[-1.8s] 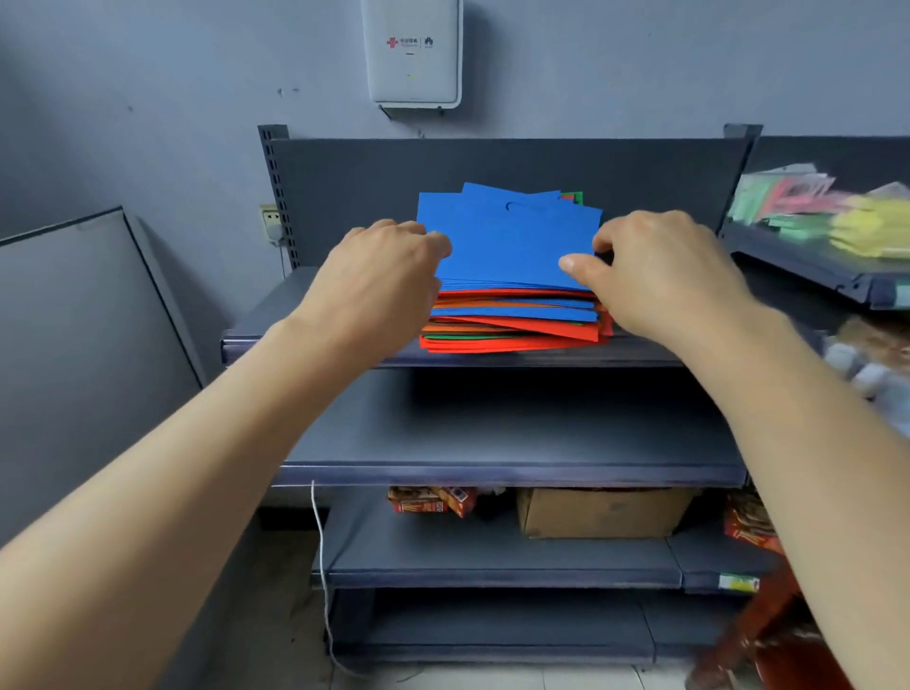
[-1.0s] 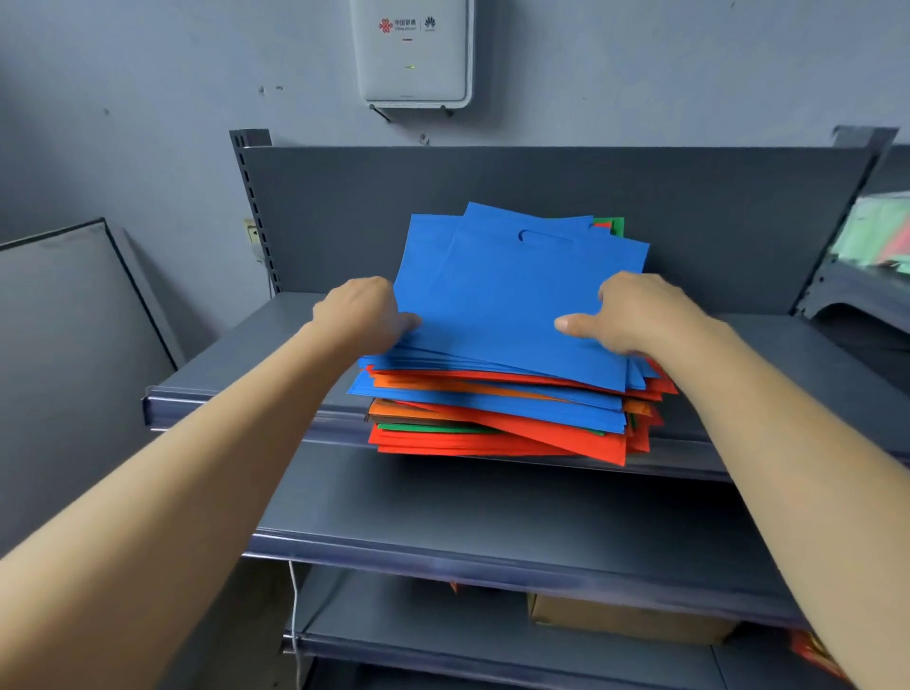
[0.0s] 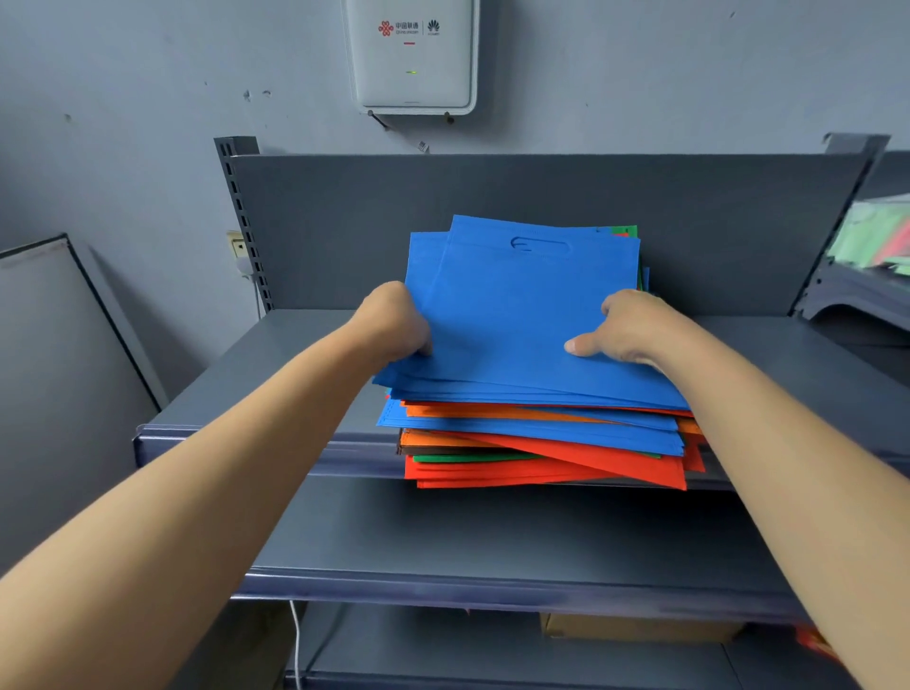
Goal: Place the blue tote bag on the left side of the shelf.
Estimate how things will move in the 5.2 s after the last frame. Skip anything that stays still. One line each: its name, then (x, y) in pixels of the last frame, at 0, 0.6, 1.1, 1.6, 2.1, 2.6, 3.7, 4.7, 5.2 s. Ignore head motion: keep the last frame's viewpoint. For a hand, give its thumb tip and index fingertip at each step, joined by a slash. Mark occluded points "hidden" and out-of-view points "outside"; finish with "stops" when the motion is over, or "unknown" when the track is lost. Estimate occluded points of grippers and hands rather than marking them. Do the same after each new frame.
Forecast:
bunch of blue tote bags: (519, 309) (452, 314) (481, 326) (543, 324) (577, 323) (617, 322) (481, 327) (477, 331) (475, 338)
left hand: (431, 345)/(410, 329) (344, 323)/(341, 322) (386, 320)/(373, 316) (465, 345)/(439, 334) (489, 323)/(471, 317) (514, 342)/(530, 319) (357, 339)/(373, 339) (381, 353)/(386, 352) (392, 336)/(383, 344)
right hand: (565, 340)/(605, 323) (533, 326)/(566, 312) (567, 332)/(586, 308) (597, 343)/(644, 337) (649, 341)/(677, 331) (673, 342)/(718, 321) (601, 331)/(601, 322) (569, 322)/(600, 313) (550, 331)/(583, 317)

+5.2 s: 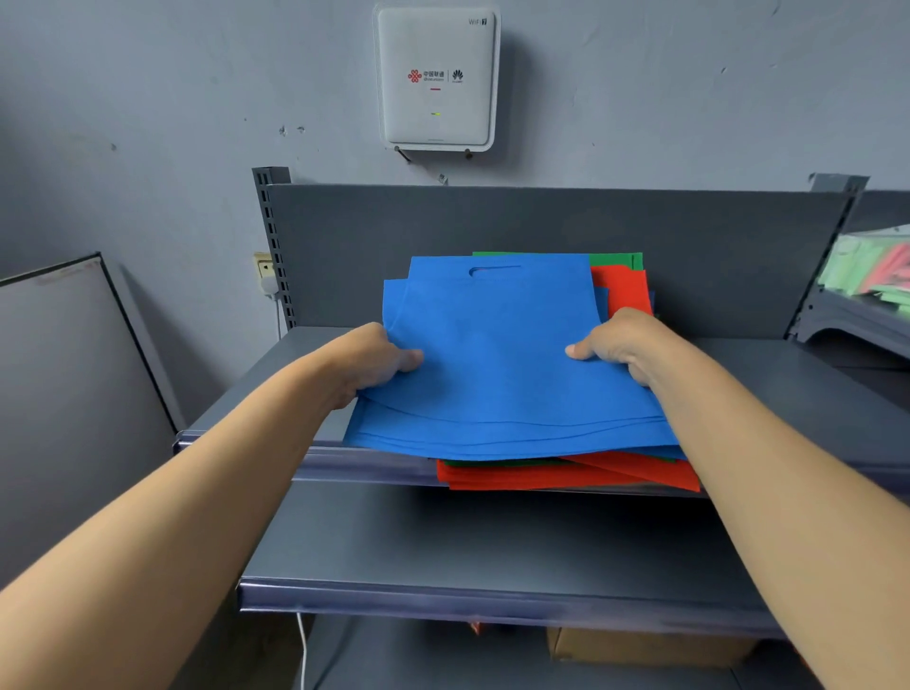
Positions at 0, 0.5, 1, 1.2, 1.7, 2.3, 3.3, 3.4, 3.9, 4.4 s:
bunch of blue tote bags: (500, 353) (426, 251) (189, 218) (98, 216) hidden hidden hidden hidden hidden hidden
left hand: (424, 350)/(413, 357) (332, 272)/(311, 276) (77, 309)/(45, 315) outside unknown
right hand: (568, 347)/(596, 335) (511, 250)/(536, 227) (351, 285)/(366, 185) (289, 299)/(307, 204) outside unknown

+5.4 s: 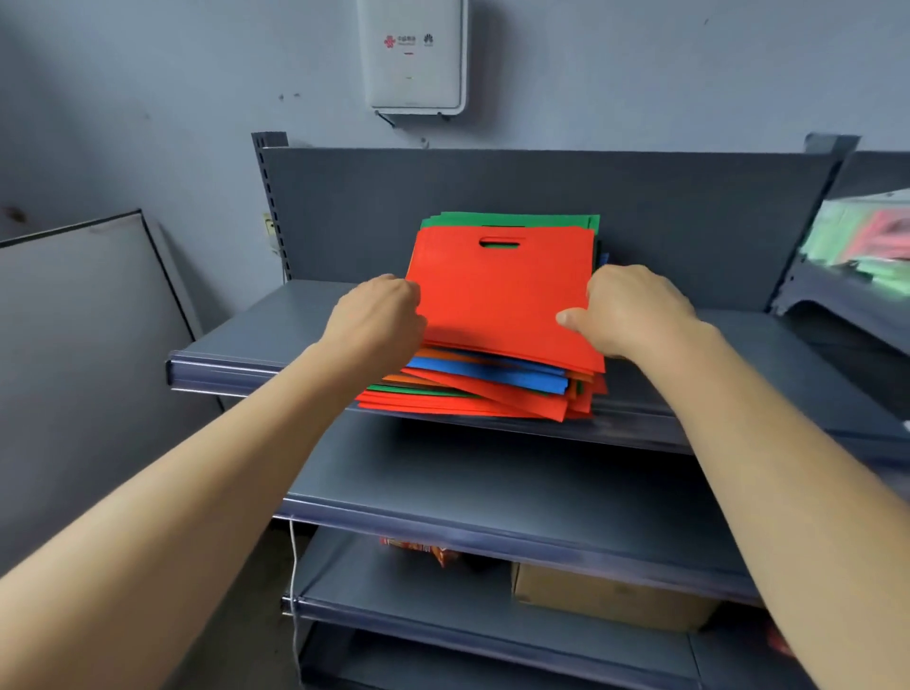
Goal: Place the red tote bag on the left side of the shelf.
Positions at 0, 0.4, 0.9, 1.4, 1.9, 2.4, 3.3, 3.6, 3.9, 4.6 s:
bunch of red tote bags: (500, 294) (494, 290) (486, 289) (502, 282) (488, 286) (488, 285) (413, 290) (415, 298) (392, 280) outside
left hand: (411, 312)/(403, 304) (416, 308)/(383, 321) (418, 315)/(397, 301) (419, 302)/(441, 309) (419, 313)/(414, 294) (409, 303)/(416, 290) (320, 292)/(319, 274) (345, 309)/(341, 276) (303, 286)/(333, 251) outside
right hand: (558, 309)/(596, 315) (539, 316)/(587, 327) (527, 318)/(567, 318) (527, 319)/(565, 325) (527, 319)/(562, 326) (527, 320)/(566, 328) (471, 307)/(508, 297) (474, 308)/(505, 295) (459, 278)/(464, 263) (18, 334)/(8, 272)

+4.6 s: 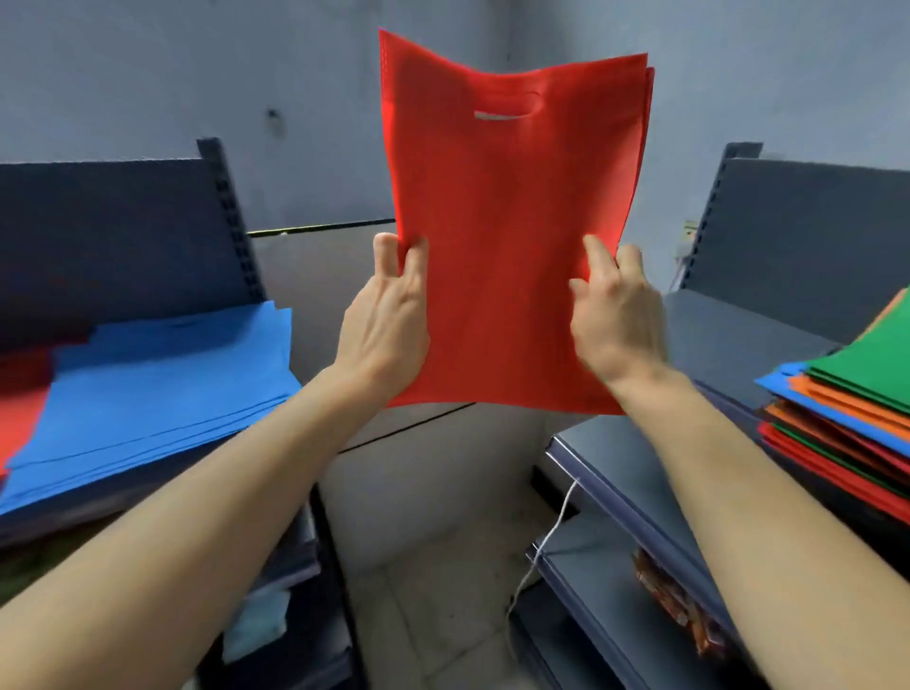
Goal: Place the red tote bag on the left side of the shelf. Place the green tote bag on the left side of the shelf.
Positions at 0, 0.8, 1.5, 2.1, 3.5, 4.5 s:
bunch of red tote bags: (509, 242) outside outside outside hidden hidden
bunch of green tote bags: (879, 363) (879, 363) (879, 363) (879, 363) (879, 363) outside
left hand: (393, 308)/(418, 232) outside outside outside (909, 396)/(908, 404) (898, 375)/(860, 354)
right hand: (578, 274)/(587, 233) outside outside outside outside outside

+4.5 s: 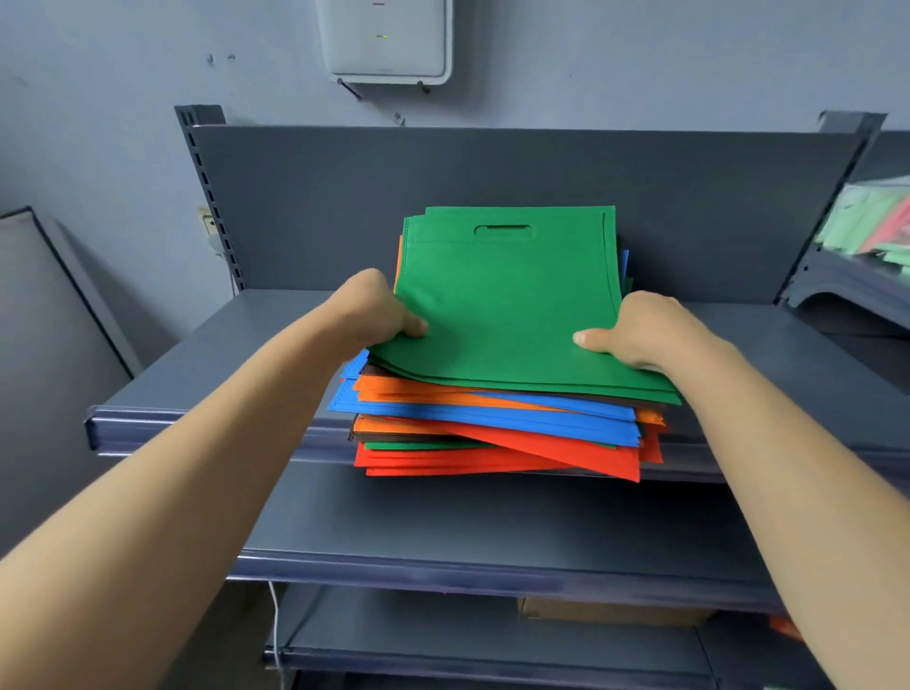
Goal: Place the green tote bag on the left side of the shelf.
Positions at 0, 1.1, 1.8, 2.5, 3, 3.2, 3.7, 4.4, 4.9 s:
bunch of green tote bags: (509, 299) (544, 301) (550, 301) (559, 282) (442, 295) (442, 305) (441, 277) outside hidden
left hand: (431, 329)/(400, 318) (447, 343)/(452, 314) (455, 325)/(474, 306) (448, 283)/(492, 179) (335, 317)/(363, 310) (351, 332)/(350, 322) (321, 299)/(355, 239) outside unknown
right hand: (571, 330)/(626, 346) (597, 338)/(638, 342) (597, 338)/(636, 330) (619, 323)/(652, 322) (523, 312)/(560, 300) (515, 317)/(553, 298) (517, 278)/(505, 233) (163, 366)/(88, 291) unknown

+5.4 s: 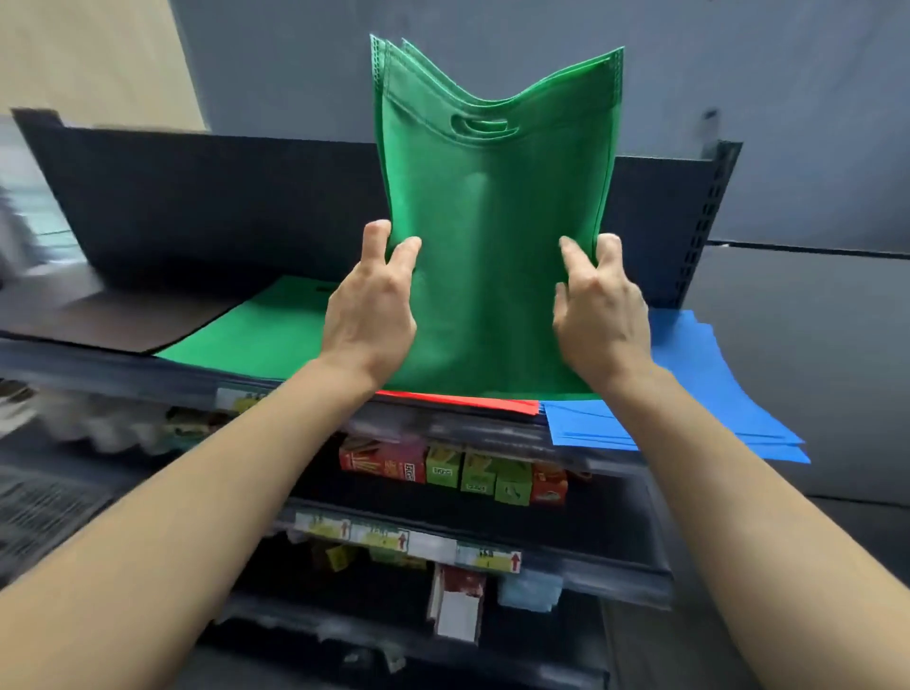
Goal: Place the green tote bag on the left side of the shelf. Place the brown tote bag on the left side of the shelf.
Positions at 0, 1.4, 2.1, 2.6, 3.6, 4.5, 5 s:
bunch of green tote bags: (489, 249) (243, 317) (216, 310) hidden hidden hidden hidden
left hand: (378, 284)/(403, 230) (216, 312)/(241, 294) (365, 280)/(381, 269) outside unknown
right hand: (574, 286)/(571, 233) (345, 328)/(348, 324) (434, 304)/(426, 306) outside unknown

